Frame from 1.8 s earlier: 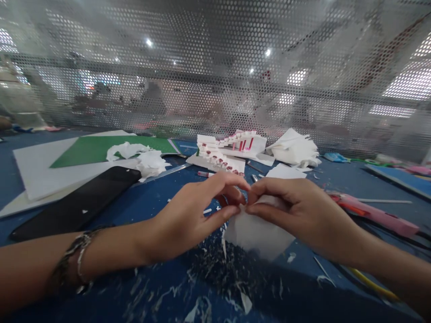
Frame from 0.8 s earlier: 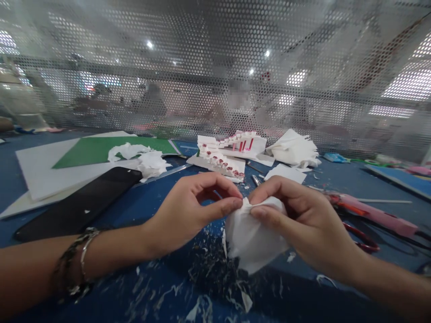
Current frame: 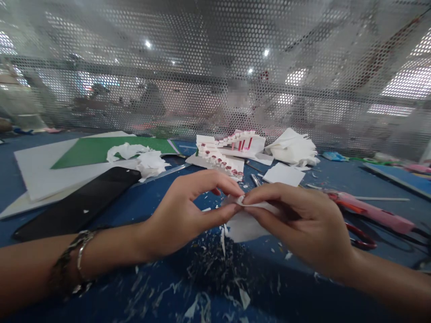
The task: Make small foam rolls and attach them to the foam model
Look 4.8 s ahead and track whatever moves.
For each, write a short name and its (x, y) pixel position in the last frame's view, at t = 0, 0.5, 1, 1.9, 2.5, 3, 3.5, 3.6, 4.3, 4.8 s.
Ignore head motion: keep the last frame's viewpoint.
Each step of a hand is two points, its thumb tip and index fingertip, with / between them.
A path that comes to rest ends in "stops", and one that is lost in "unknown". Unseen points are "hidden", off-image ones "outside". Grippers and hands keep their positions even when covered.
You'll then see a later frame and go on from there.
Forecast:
thin white foam sheet: (245, 221) (240, 207) (231, 220) (249, 206) (244, 222) (242, 228) (242, 237) (243, 237) (249, 230) (249, 233)
left hand: (237, 205)/(241, 203) (231, 206)/(243, 208) (231, 214)/(245, 213) (227, 208)/(227, 213) (249, 221)/(248, 210) (243, 209)/(240, 208) (241, 205)/(237, 207) (240, 202)/(238, 203) (240, 201)/(237, 201) (242, 205)/(240, 206)
right hand: (248, 208)/(241, 210) (249, 206)/(248, 208) (239, 216)/(238, 214) (256, 192)/(251, 192) (246, 213)/(247, 217) (250, 207)/(241, 203) (248, 213)/(240, 211) (248, 209)/(242, 209) (253, 206)/(239, 204) (250, 204)/(246, 209)

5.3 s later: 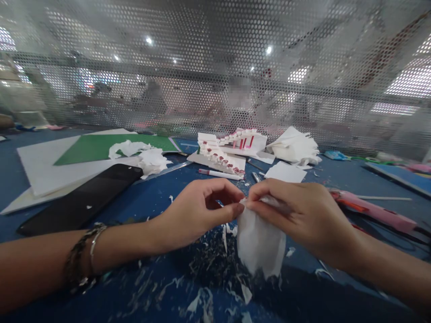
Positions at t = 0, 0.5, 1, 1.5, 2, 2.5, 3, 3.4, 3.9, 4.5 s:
thin white foam sheet: (259, 239) (253, 237) (246, 233) (248, 225) (243, 230) (245, 231) (243, 222) (246, 220) (245, 227) (241, 240)
left hand: (244, 209)/(245, 207) (241, 212)/(241, 214) (242, 210)/(242, 208) (240, 200)/(242, 200) (239, 201)/(247, 192) (243, 203)/(252, 204) (244, 210)/(257, 208) (243, 202)/(251, 201) (248, 210)/(258, 207) (249, 227)/(245, 222)
right hand: (250, 204)/(251, 208) (250, 207)/(247, 215) (242, 206)/(246, 213) (250, 198)/(250, 200) (248, 208)/(254, 205) (251, 210)/(258, 212) (251, 209)/(254, 214) (254, 205)/(253, 201) (256, 206)/(256, 211) (266, 227)/(269, 238)

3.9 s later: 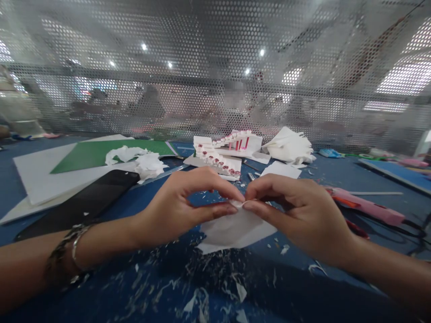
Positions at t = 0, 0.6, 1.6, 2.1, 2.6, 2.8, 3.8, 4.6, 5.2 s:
thin white foam sheet: (234, 226) (228, 238) (230, 236) (232, 231) (241, 223) (239, 224) (221, 183) (242, 211) hidden
left hand: (237, 209)/(245, 207) (237, 225)/(231, 220) (240, 223)/(248, 222) (236, 212)/(239, 203) (236, 212)/(256, 207) (243, 215)/(259, 210) (237, 170)/(227, 178) (244, 170)/(241, 180) unknown
right hand: (244, 206)/(245, 210) (251, 225)/(254, 234) (248, 217)/(250, 222) (244, 218)/(236, 210) (247, 207)/(243, 205) (245, 212)/(244, 213) (222, 214)/(216, 193) (232, 228)/(231, 240) unknown

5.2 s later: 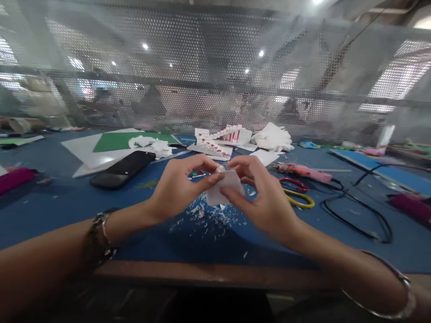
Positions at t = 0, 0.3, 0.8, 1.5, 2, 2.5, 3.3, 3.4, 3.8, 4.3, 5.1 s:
thin white foam sheet: (224, 187) (221, 207) (218, 211) (218, 212) (221, 212) (224, 215) (221, 211) (220, 209) (219, 208) (224, 199) (220, 212)
left hand: (222, 178)/(222, 177) (226, 192)/(220, 194) (224, 194)/(219, 195) (223, 192)/(223, 194) (225, 197)/(226, 196) (224, 199)/(225, 195) (224, 198)/(228, 195) (224, 197)/(229, 195) (223, 196)/(222, 189) (224, 200)/(226, 193) (227, 206)/(224, 198)
right hand: (225, 190)/(231, 168) (227, 197)/(226, 184) (229, 204)/(222, 198) (230, 200)/(219, 195) (229, 199)/(227, 201) (229, 196)/(231, 199) (231, 197)/(233, 198) (231, 198)/(235, 199) (229, 198)/(234, 197) (227, 200)/(233, 201) (231, 200)/(231, 202)

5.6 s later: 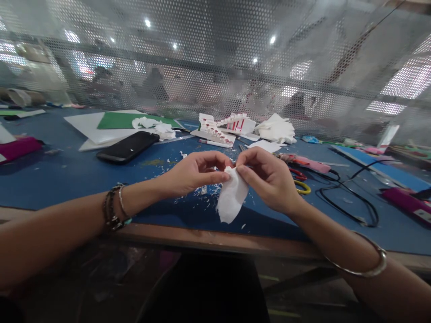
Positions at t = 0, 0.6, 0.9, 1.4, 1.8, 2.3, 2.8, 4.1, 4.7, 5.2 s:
thin white foam sheet: (231, 194) (228, 196) (229, 198) (230, 201) (227, 194) (227, 188) (223, 189) (221, 183) stops
left hand: (229, 180)/(229, 173) (229, 174)/(230, 174) (231, 178)/(230, 176) (230, 178)/(230, 177) (231, 181)/(231, 175) (232, 177)/(234, 173) (230, 173)/(226, 169) stops
right hand: (237, 170)/(238, 170) (233, 175)/(231, 176) (231, 177)/(232, 178) (232, 177)/(235, 180) (230, 175)/(234, 179) (236, 172)/(240, 173) (233, 168)/(235, 171) (232, 176)/(228, 175) (232, 171)/(235, 172) (230, 176)/(238, 174)

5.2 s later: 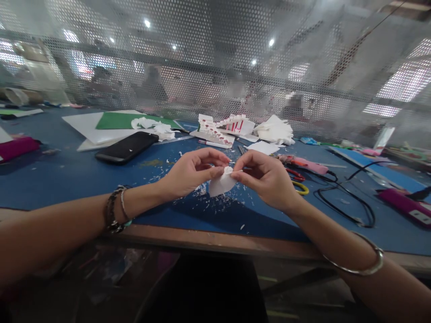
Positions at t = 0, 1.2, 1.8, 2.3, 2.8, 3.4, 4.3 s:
thin white foam sheet: (222, 181) (224, 173) (225, 176) (227, 179) (223, 172) stops
pink hot glue gun: (306, 164) (306, 164) (306, 164) (298, 162) (286, 154) (267, 140) (259, 143)
left hand: (226, 172)/(226, 166) (227, 177)/(229, 173) (226, 180)/(227, 177) (223, 180)/(223, 179) (222, 174)/(219, 172) (218, 170)/(215, 168) (219, 168)/(217, 168)
right hand: (229, 177)/(237, 175) (233, 177)/(233, 178) (251, 171)/(245, 172) (295, 159)/(301, 159) unknown

